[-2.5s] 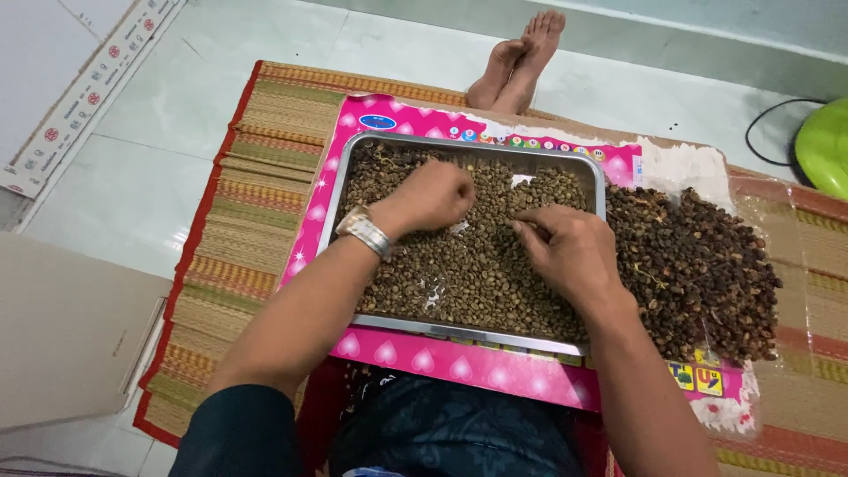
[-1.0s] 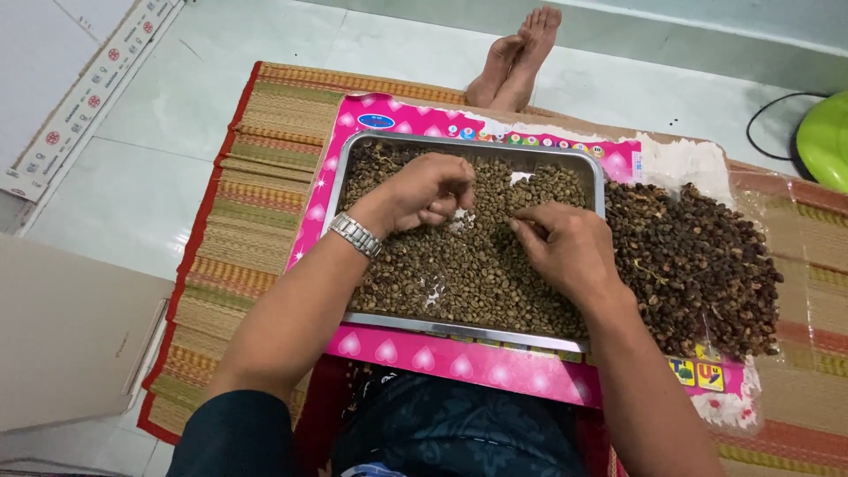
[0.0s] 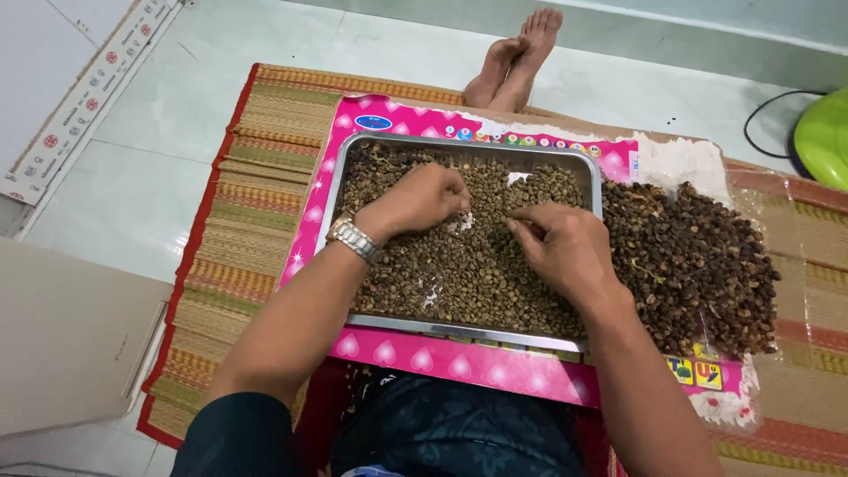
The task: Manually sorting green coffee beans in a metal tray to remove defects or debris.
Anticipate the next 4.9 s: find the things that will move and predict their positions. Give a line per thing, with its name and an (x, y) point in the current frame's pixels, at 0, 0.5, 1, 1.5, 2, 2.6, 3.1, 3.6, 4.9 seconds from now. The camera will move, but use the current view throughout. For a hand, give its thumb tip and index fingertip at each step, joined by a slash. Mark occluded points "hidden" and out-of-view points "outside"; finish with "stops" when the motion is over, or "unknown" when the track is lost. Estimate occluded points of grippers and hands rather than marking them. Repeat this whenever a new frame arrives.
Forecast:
left hand: (464, 209)/(462, 210) (478, 207)/(467, 215) (617, 181)/(596, 194) (668, 200)/(670, 201) (413, 230)/(420, 227) (411, 217)/(412, 218) (411, 220)/(415, 218) (437, 252)/(447, 249) (439, 252)/(443, 246)
right hand: (518, 220)/(516, 211) (516, 220)/(516, 213) (512, 226)/(516, 220) (513, 218)/(531, 234) (471, 276)/(470, 265) (427, 262)/(429, 265) (472, 261)/(472, 259) (510, 214)/(506, 206) (483, 234)/(480, 232)

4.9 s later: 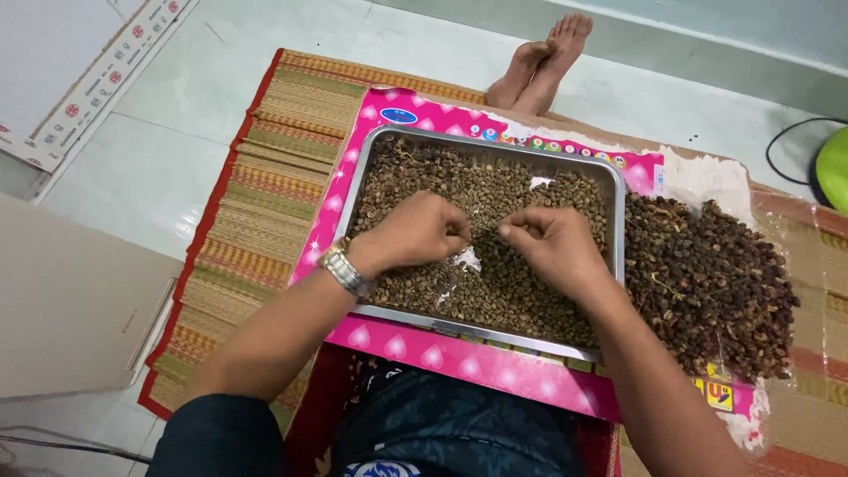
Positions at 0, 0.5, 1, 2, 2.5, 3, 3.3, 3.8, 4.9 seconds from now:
left hand: (461, 247)/(464, 243) (451, 243)/(445, 248) (454, 248)/(448, 250) (455, 232)/(451, 233) (453, 231)/(449, 227) (449, 258)/(448, 252) (457, 250)/(453, 251) (456, 237)/(454, 235) (450, 241)/(454, 240)
right hand: (507, 232)/(504, 230) (493, 259)/(484, 250) (494, 261)/(492, 264) (495, 246)/(492, 239) (498, 243)/(495, 238) (496, 253)/(487, 245) (501, 254)/(492, 244) (502, 246)/(492, 240) (499, 250)/(502, 248)

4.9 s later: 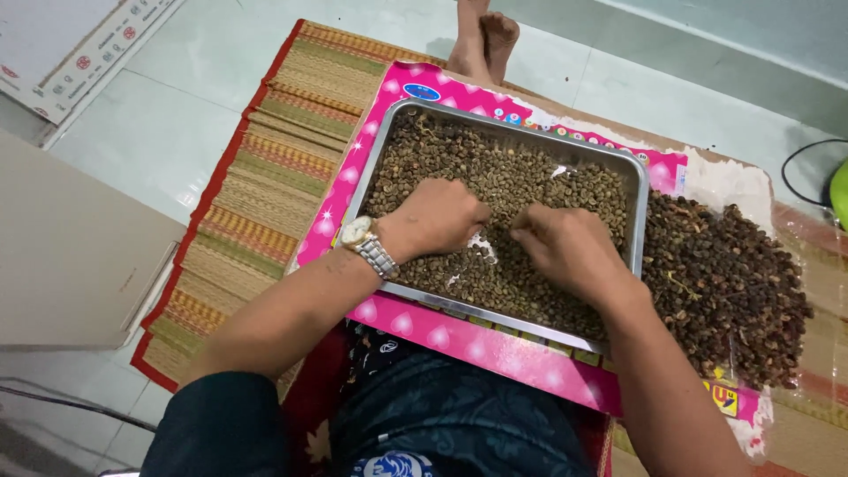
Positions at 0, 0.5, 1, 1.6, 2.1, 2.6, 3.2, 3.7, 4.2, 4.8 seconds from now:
left hand: (470, 223)/(474, 223) (465, 174)/(466, 180) (465, 240)/(469, 244) (493, 207)/(490, 218) (495, 251)/(497, 252) (495, 247)/(504, 247) (495, 243)/(497, 243) (584, 161)/(587, 162) (630, 235)/(635, 225) (486, 245)/(496, 243)
right hand: (521, 237)/(524, 235) (530, 215)/(530, 224) (553, 199)/(558, 206) (558, 192)/(545, 194) (581, 181)/(559, 182) (583, 180)/(562, 181) (577, 181)/(560, 179) (579, 185)/(539, 197) (621, 177)/(596, 198) (709, 209)/(708, 204)

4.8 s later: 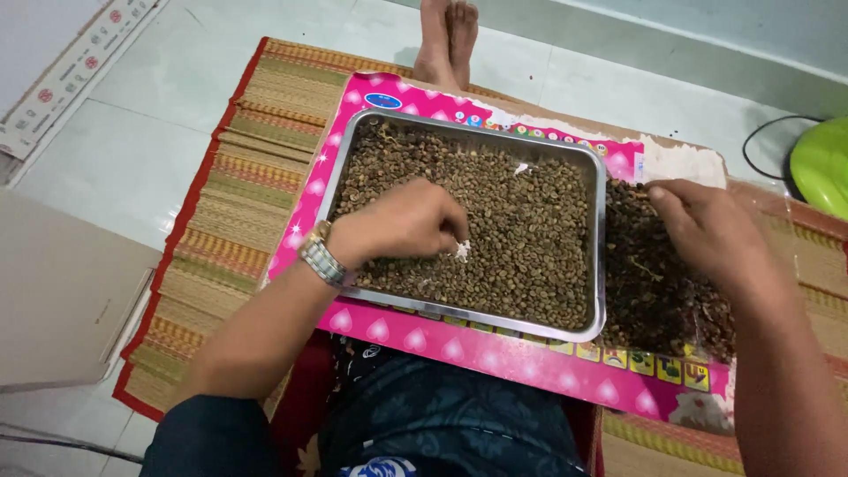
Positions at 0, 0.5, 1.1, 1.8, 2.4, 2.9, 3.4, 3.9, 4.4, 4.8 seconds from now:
left hand: (451, 248)/(460, 246) (446, 254)/(451, 251) (443, 275)/(441, 279) (439, 213)/(438, 209) (424, 265)/(429, 263) (439, 236)/(443, 238) (446, 254)/(446, 260) (446, 259)/(439, 259) (458, 250)/(449, 259) (459, 226)/(456, 240)
right hand: (659, 195)/(660, 191) (508, 242)/(504, 231) (491, 259)/(487, 247) (504, 259)/(504, 265) (493, 254)/(493, 252) (501, 245)/(503, 242) (501, 243)/(502, 239) (500, 242)/(498, 237) stops

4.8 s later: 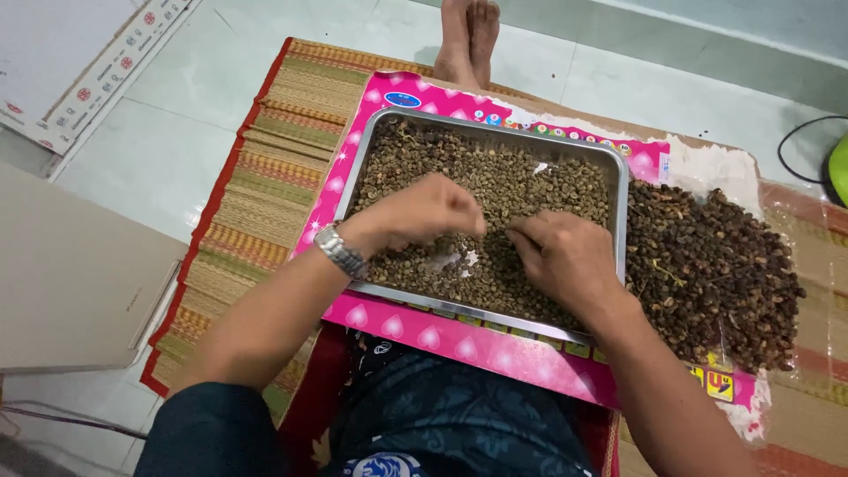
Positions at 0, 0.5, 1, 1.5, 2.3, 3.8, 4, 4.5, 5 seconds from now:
left hand: (476, 220)/(473, 234) (455, 254)/(457, 252) (461, 244)/(464, 250) (457, 259)/(459, 255) (479, 232)/(475, 237) (475, 236)/(475, 239) (522, 215)/(522, 221) (493, 221)/(500, 208) (428, 270)/(438, 269)
right hand: (519, 235)/(516, 228) (517, 233)/(514, 227) (516, 231)/(514, 228) (516, 231)/(512, 227) (508, 233)/(502, 224) (600, 179)/(561, 204) (579, 181)/(539, 211) (687, 162)/(644, 191) (701, 215)/(696, 196)

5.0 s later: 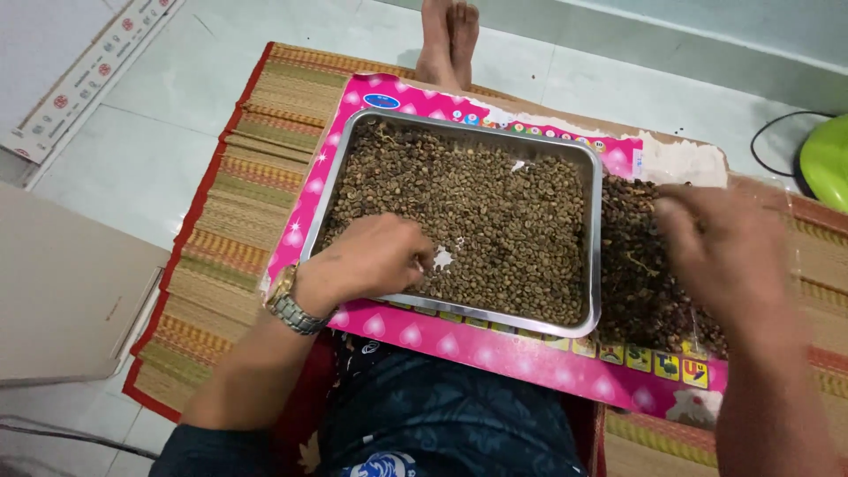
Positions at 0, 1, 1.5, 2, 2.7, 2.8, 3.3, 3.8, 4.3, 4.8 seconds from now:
left hand: (408, 272)/(418, 270) (409, 255)/(410, 257) (417, 255)/(410, 255) (409, 261)/(419, 261) (409, 263)/(412, 268) (406, 253)/(410, 259) (499, 226)/(500, 226) (412, 269)/(412, 254) (413, 264)/(416, 262) (435, 205)/(443, 209)
right hand: (670, 208)/(666, 189) (491, 278)/(492, 278) (461, 267)/(463, 272) (450, 268)/(455, 269) (497, 206)/(494, 208) (496, 206)/(494, 207) (510, 203)/(486, 214) (544, 187)/(501, 196) (539, 187)/(496, 198) (527, 190)/(485, 205)

